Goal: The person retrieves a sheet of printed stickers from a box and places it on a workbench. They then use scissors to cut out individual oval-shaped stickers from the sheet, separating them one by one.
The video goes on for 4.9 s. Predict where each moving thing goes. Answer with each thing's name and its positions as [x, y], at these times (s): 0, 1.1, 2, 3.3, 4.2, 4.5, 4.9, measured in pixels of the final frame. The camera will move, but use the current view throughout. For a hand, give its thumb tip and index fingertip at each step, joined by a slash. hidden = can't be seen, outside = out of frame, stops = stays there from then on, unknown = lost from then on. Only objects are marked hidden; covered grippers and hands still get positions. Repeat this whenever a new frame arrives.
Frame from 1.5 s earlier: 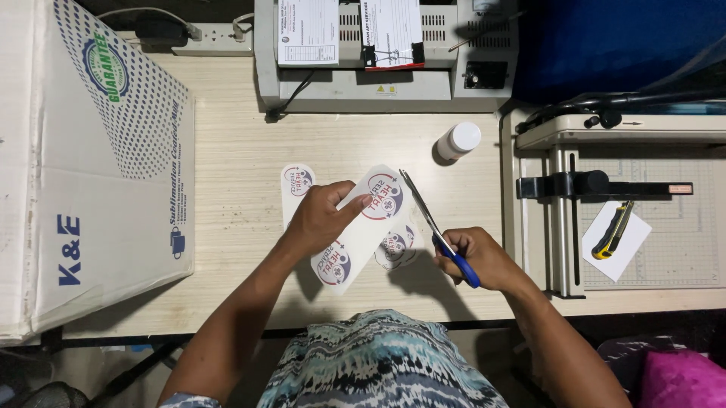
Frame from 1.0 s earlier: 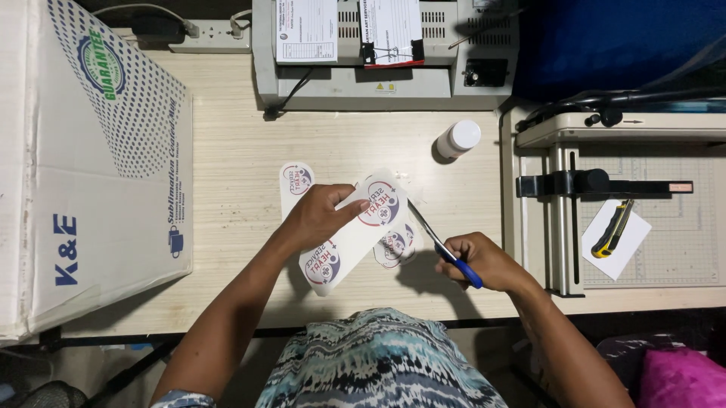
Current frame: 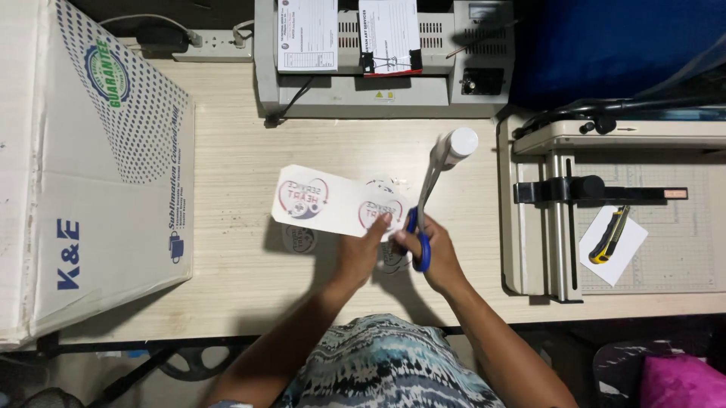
blue-handled scissors: [422, 215] [406, 238] [423, 246] [406, 236] [411, 237] [420, 240] [429, 241]
white sticker strip with two heart logos: [340, 206] [327, 193] [329, 179] [364, 238] [359, 240] [350, 243] [344, 248]
left hand: [387, 216]/[389, 211] [381, 208]/[378, 206] [374, 215]/[371, 207] [368, 214]/[366, 229] [367, 217]/[365, 231] [362, 220]/[355, 235] [361, 225]/[355, 237]
right hand: [397, 234]/[400, 235] [391, 265]/[396, 267] [419, 275]/[426, 276] [389, 267]/[395, 261] [402, 265]/[407, 265] [417, 270]/[422, 269] [433, 274]/[437, 269]

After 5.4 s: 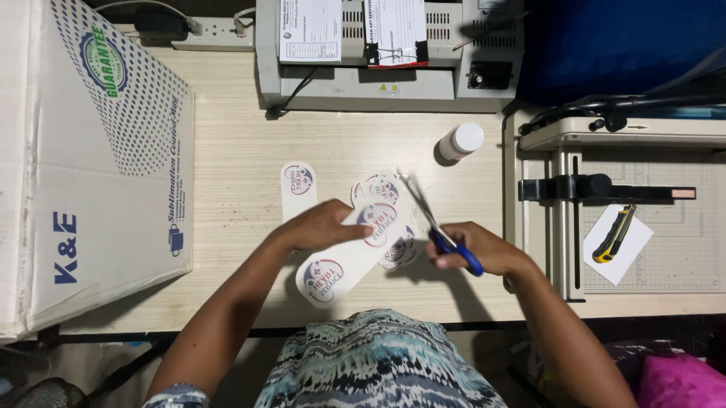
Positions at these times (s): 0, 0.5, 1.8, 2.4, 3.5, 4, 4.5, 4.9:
blue-handled scissors: [438, 230] [441, 195] [405, 239] [422, 241] [403, 226] [436, 223] [419, 192] [407, 188]
white sticker strip with two heart logos: [349, 253] [364, 218] [332, 197] [333, 183] [337, 214] [295, 210] stops
left hand: [371, 233]/[360, 241] [363, 216]/[380, 220] [378, 210]/[374, 205] [374, 210]/[371, 205] [338, 221]/[331, 214] [302, 211]/[269, 186] [380, 238]/[377, 208] [381, 238]/[377, 208]
right hand: [436, 267]/[435, 255] [413, 220]/[411, 217] [392, 267]/[395, 267] [420, 271]/[423, 270] [387, 252]/[395, 249] [420, 242]/[431, 244] [404, 212]/[411, 205] [404, 207]/[408, 200]

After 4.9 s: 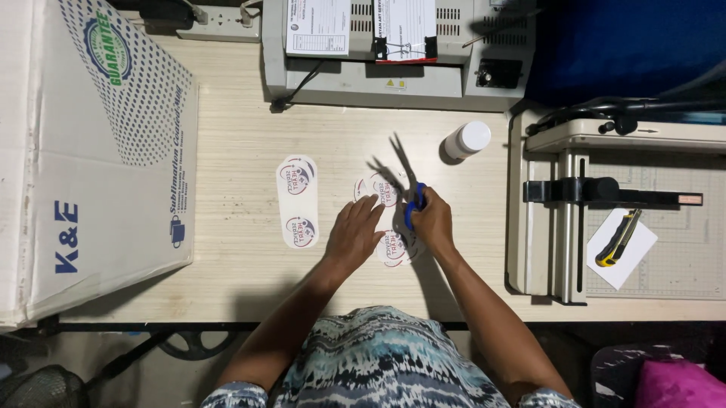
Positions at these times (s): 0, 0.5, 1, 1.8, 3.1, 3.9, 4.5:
blue-handled scissors: [412, 186] [408, 178] [409, 175] [438, 177] [416, 214] [425, 219] [440, 226]
white sticker strip with two heart logos: [388, 216] [388, 216] [388, 217] [396, 222] [380, 214] [370, 215] [362, 220]
left hand: [384, 235]/[381, 204] [384, 235]/[381, 204] [384, 235]/[381, 204] [393, 215]/[401, 210] [377, 194]/[375, 208] [372, 193]/[363, 210] [370, 199]/[367, 208]
right hand: [408, 205]/[412, 198] [405, 201]/[410, 189] [398, 193]/[407, 190] [411, 198]/[418, 190] [398, 241]/[401, 238] [416, 243]/[420, 246] [439, 254]/[448, 254]

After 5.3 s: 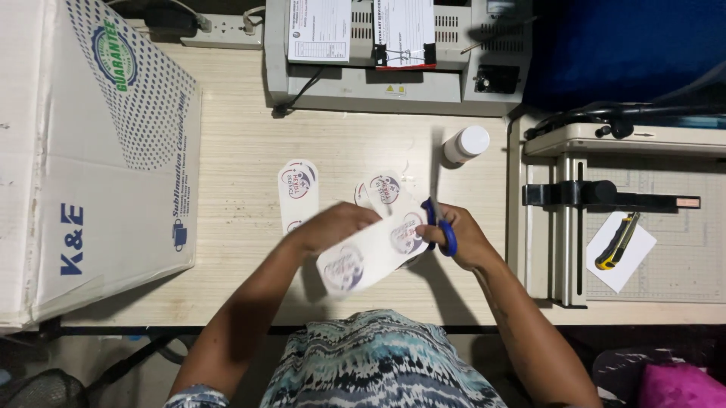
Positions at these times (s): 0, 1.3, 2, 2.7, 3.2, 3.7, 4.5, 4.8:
blue-handled scissors: [437, 204] [401, 237] [402, 230] [416, 233] [423, 234] [424, 213] [414, 226] [410, 225]
white sticker strip with two heart logos: [374, 249] [333, 185] [336, 182] [335, 166] [350, 174] [366, 204] [368, 230] [370, 231]
left hand: [373, 229]/[384, 230] [380, 198]/[381, 199] [383, 197]/[383, 195] [379, 196]/[377, 188] [384, 209]/[379, 200] [380, 215]/[381, 207] [372, 202]/[373, 215] [376, 204]/[376, 219]
right hand: [417, 232]/[418, 227] [382, 265]/[384, 258] [386, 258]/[389, 258] [410, 261]/[411, 260] [414, 260]/[414, 257] [402, 242]/[409, 238] [398, 256]/[399, 250] [394, 255]/[399, 252]

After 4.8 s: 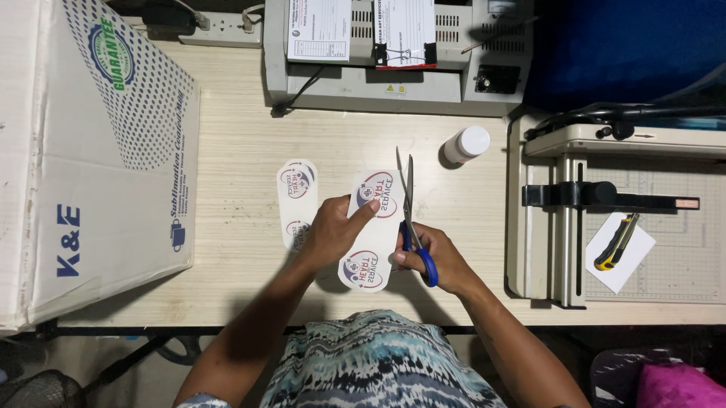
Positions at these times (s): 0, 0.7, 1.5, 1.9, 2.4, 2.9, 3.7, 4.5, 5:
blue-handled scissors: [411, 224] [416, 226] [435, 233] [431, 209] [448, 195] [408, 229] [406, 230] [422, 236] [428, 234]
white sticker strip with two heart logos: [370, 230] [365, 233] [346, 236] [360, 257] [368, 191] [331, 188] [334, 188] [333, 174] [340, 177]
left hand: [376, 203]/[377, 218] [376, 205]/[372, 219] [368, 213]/[355, 225] [383, 238]/[380, 240] [393, 234]/[394, 209] [381, 200]/[380, 197] [384, 203]/[381, 199] [379, 204]/[374, 196] [377, 212]/[371, 200]
right hand: [394, 255]/[399, 251] [409, 256]/[410, 253] [440, 265]/[449, 261] [418, 244]/[421, 235] [420, 210]/[420, 213] [390, 259]/[393, 255] [389, 257]/[394, 258] [423, 266]/[422, 263] [420, 266]/[427, 265]

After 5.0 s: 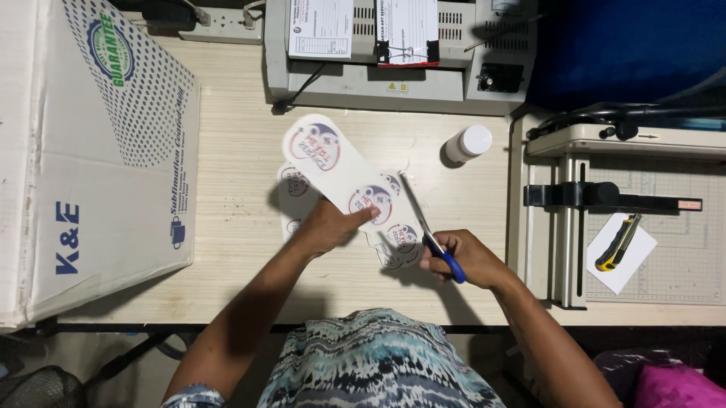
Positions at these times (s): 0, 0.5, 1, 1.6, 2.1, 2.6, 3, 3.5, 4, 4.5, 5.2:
blue-handled scissors: [429, 233] [409, 217] [437, 207] [448, 201] [445, 199] [449, 198] [451, 200] [422, 220] [412, 226] [416, 226] [434, 230]
white sticker strip with two heart logos: [341, 176] [343, 207] [296, 204] stops
white sticker strip with two heart logos: [395, 219] [395, 219] [395, 219] [395, 219] [414, 205] [441, 213] [435, 212] [406, 250] hidden hidden hidden
left hand: [378, 211]/[372, 199] [341, 208]/[336, 199] [296, 207]/[265, 180] [387, 208]/[404, 195] [391, 204]/[409, 195] [395, 195]/[392, 199] [386, 211]/[383, 204] [381, 201]/[386, 205] [380, 200]/[384, 205] [380, 200]/[383, 205] [375, 202]/[373, 210]
right hand: [421, 265]/[428, 264] [391, 242]/[398, 237] [419, 226]/[429, 228] [434, 215]/[445, 214] [432, 217]/[446, 212] [433, 218]/[445, 215] [425, 215]/[428, 206] [399, 247]/[404, 241] [393, 253]/[400, 252] [406, 255]/[406, 253] [433, 258]/[440, 259]

